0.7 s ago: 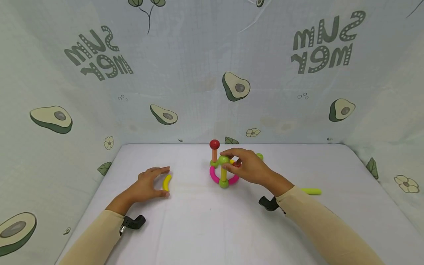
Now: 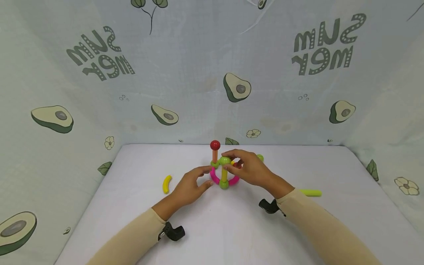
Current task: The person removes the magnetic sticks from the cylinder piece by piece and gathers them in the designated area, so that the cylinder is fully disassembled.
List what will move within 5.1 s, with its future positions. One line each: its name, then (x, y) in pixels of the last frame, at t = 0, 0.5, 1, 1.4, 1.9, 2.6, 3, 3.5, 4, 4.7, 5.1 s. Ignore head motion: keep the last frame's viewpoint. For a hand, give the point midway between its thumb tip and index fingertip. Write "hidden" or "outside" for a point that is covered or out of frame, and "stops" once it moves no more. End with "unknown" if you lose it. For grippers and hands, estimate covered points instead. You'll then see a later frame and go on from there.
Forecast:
green magnetic ball: (225, 162) (226, 162) (226, 163) (225, 164) (231, 155) (249, 149) (258, 147) (267, 149) (270, 153) (268, 158) (269, 159)
left hand: (220, 177) (234, 173) stops
right hand: (231, 163) (233, 164) (232, 166) (232, 165) (238, 158) (257, 151) (267, 147) (275, 148) (278, 153) (277, 158) (277, 159)

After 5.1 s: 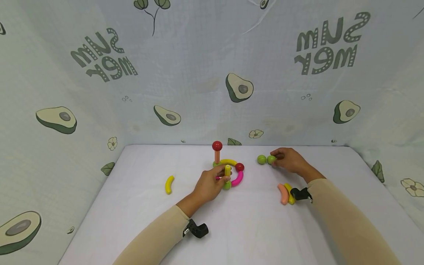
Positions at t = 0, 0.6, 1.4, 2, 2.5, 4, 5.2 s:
red magnetic ball: (217, 146) (217, 146) (217, 146) (217, 146) (219, 145) (234, 142) (264, 148)
left hand: (238, 174) (238, 174) (228, 165) (223, 153) (228, 152) stops
right hand: (280, 160) (275, 151) (250, 150) (233, 146) (226, 146) (241, 143) (273, 150)

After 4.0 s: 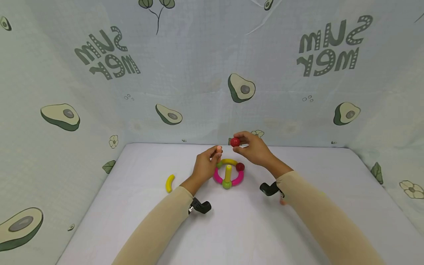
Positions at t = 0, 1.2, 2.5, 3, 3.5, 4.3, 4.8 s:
red magnetic ball: (235, 142) (265, 149) (284, 160) (284, 163) stops
left hand: (229, 152) (228, 150) (229, 151) (229, 150) (229, 151) (224, 155) (228, 172)
right hand: (242, 143) (274, 150) (293, 161) (293, 164) (292, 165) (285, 161) (264, 165)

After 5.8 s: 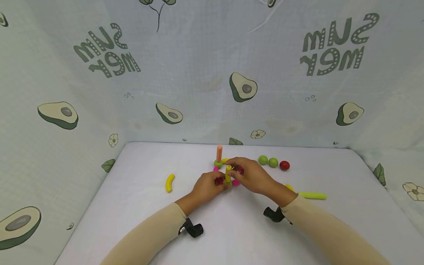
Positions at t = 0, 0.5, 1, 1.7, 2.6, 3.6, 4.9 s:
straight yellow magnetic stick: (229, 174) (228, 174) (230, 166) (241, 174) (261, 180) (291, 184) (312, 188)
right hand: (235, 171) (235, 172) (242, 162) (260, 178) (279, 183) (310, 187) (331, 189)

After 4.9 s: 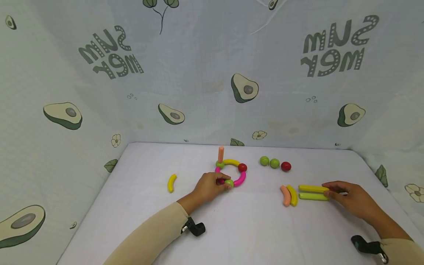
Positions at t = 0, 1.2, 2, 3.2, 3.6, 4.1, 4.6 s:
left hand: (239, 185) (239, 185) (225, 174) (228, 163) stops
right hand: (333, 190) (333, 190) (314, 172) (267, 160) (255, 156) (239, 152) (228, 149)

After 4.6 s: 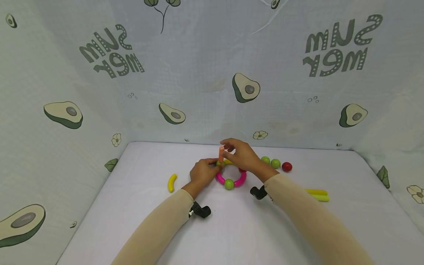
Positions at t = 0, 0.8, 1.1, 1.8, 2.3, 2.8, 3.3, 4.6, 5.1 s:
straight peach magnetic stick: (221, 154) (222, 154) (223, 154) (227, 154) (238, 155) (244, 159) (253, 160) (280, 166) (290, 171)
right hand: (229, 149) (228, 151) (230, 149) (237, 150) (253, 155) (261, 160) (268, 161) (296, 167) (307, 172)

